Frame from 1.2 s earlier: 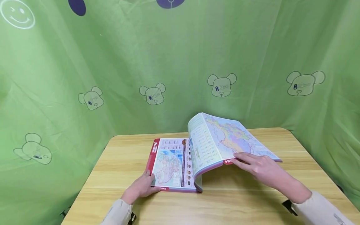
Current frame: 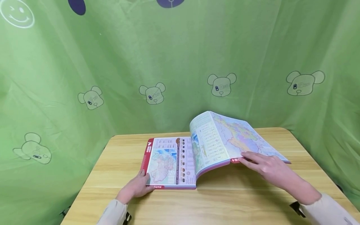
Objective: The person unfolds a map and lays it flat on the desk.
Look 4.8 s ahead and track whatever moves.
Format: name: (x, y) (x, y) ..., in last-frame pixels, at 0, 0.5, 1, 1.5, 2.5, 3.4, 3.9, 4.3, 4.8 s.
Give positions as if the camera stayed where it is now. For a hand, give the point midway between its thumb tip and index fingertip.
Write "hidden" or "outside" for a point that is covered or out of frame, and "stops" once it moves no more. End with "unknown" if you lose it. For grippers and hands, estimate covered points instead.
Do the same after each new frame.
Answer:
foldable three-panel map: (210, 148) (210, 148) (211, 149) (211, 152) (217, 157) stops
right hand: (253, 161) (255, 163) (258, 164) (261, 166) (271, 174) (271, 178) (268, 177) (267, 179) (266, 180)

